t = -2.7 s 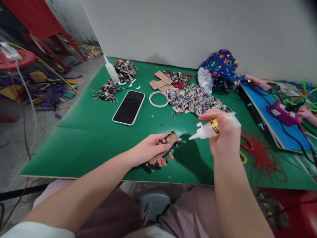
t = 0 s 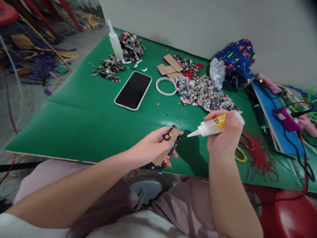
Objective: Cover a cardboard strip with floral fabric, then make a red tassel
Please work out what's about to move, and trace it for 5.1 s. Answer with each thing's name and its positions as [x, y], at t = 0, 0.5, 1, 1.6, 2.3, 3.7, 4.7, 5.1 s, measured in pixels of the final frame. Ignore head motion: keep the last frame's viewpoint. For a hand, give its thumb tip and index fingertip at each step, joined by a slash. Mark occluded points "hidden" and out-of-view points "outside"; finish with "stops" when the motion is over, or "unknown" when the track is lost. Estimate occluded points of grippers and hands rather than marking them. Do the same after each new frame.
glue bottle with yellow label: [217, 124] [215, 124] [213, 125] [211, 124] [210, 124] [209, 125] [216, 126] [213, 125]
left hand: [177, 140]/[179, 134] [178, 140]/[179, 136] [178, 142]/[180, 137] [179, 143]/[180, 137] [179, 144]/[181, 138] [178, 144]/[181, 139] [178, 144]/[181, 139] [180, 146]/[182, 142]
right hand: [229, 112]/[209, 119] [229, 112]/[208, 121] [226, 111]/[206, 122] [222, 112]/[205, 122] [221, 113]/[203, 122] [219, 113]/[204, 122] [231, 112]/[209, 122] [223, 113]/[205, 122]

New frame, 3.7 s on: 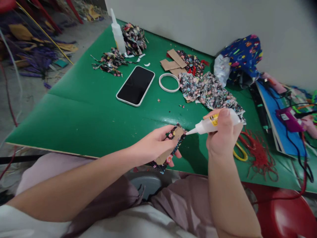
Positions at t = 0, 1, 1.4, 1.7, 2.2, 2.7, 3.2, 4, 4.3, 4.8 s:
glue bottle with yellow label: [214, 122] [221, 123] [218, 122] [212, 122] [208, 121] [212, 122] [219, 123] [216, 127] [224, 130] [219, 129]
left hand: [181, 141]/[183, 136] [180, 141]/[183, 137] [182, 144]/[184, 140] [184, 144]/[185, 140] [186, 144]/[185, 143] [185, 146]/[186, 143] [186, 144]/[186, 140] [183, 142]/[185, 138] [183, 141]/[184, 137] [183, 146]/[186, 141]
right hand: [225, 110]/[208, 119] [238, 109]/[214, 119] [230, 110]/[210, 119] [221, 110]/[206, 119] [216, 111]/[202, 118] [222, 111]/[205, 119] [231, 111]/[211, 119] [221, 114]/[208, 123] [231, 120]/[214, 124] [229, 121]/[210, 123]

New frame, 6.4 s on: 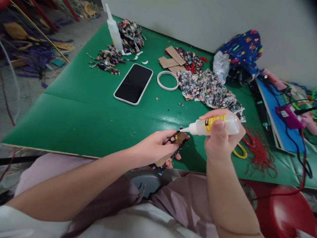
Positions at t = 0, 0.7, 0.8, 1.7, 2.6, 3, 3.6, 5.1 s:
glue bottle with yellow label: [211, 126] [217, 127] [219, 127] [220, 128] [224, 130] [217, 131] [214, 130] [210, 131]
right hand: [218, 120]/[204, 121] [227, 119]/[207, 123] [230, 119]/[209, 122] [228, 119]/[210, 124] [234, 121]/[214, 125] [218, 123]/[206, 125] [212, 124]/[203, 126] [206, 126]/[199, 127]

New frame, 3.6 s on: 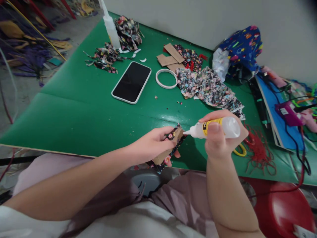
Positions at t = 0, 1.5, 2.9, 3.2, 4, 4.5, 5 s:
glue bottle with yellow label: [212, 128] [208, 129] [211, 128] [210, 129] [215, 129] [217, 130] [222, 130]
left hand: [180, 142]/[184, 138] [182, 146]/[182, 145] [181, 148]/[182, 146] [181, 148]/[182, 147] [183, 145]/[183, 144] [183, 144]/[182, 140] [182, 143]/[182, 137]
right hand: [210, 122]/[201, 124] [204, 124]/[198, 125] [206, 123]/[200, 124] [204, 125]/[198, 126] [205, 127]/[203, 127] [195, 129]/[199, 132] [201, 128]/[202, 132]

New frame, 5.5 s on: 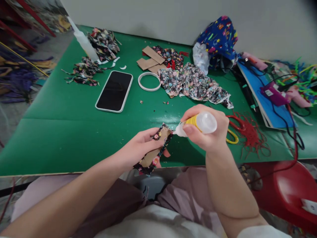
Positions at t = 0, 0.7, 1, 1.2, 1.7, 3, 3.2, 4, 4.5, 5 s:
cardboard strip covered in black floral fabric: [154, 149] [159, 156] [156, 169] [147, 179] [142, 179] [151, 182] [149, 186] [139, 205] [149, 180] [154, 169]
glue bottle with yellow label: [195, 124] [220, 84] [190, 100] [185, 103] [187, 104] stops
left hand: [167, 141]/[170, 134] [174, 152]/[173, 133] [179, 163]/[175, 136] [173, 165]/[171, 135] [169, 163]/[165, 130] [183, 175]/[182, 139] [179, 175]/[181, 136] [185, 199]/[199, 154] [175, 176]/[187, 158] [177, 164]/[182, 152]
right hand: [180, 124]/[185, 127] [228, 87]/[224, 85] [186, 102]/[188, 96] [182, 104]/[188, 98] [179, 110]/[191, 86] [161, 222]/[157, 128] [164, 226]/[162, 126] [176, 229]/[172, 149] [182, 184]/[176, 141] [194, 152]/[178, 136]

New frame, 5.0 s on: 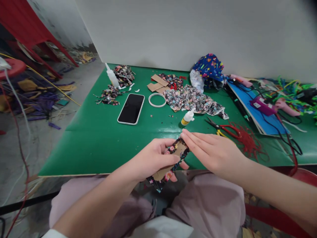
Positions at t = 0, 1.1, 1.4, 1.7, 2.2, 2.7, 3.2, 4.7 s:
cardboard strip covered in black floral fabric: [167, 163] [172, 170] [170, 170] [170, 169] [171, 161] [170, 164] [168, 163] [165, 157]
left hand: [184, 158]/[187, 151] [186, 167]/[191, 162] [186, 167]/[190, 162] [186, 165]/[187, 162] [186, 158]/[187, 152] [185, 162]/[186, 157] [184, 159]/[186, 154] [175, 154]/[181, 150]
right hand: [196, 151]/[184, 139] [178, 133]/[192, 148] [180, 134]/[185, 148] [178, 135]/[186, 145] [187, 130]/[194, 146] [181, 138]/[187, 146] [181, 140]/[190, 146] [176, 138]/[184, 146]

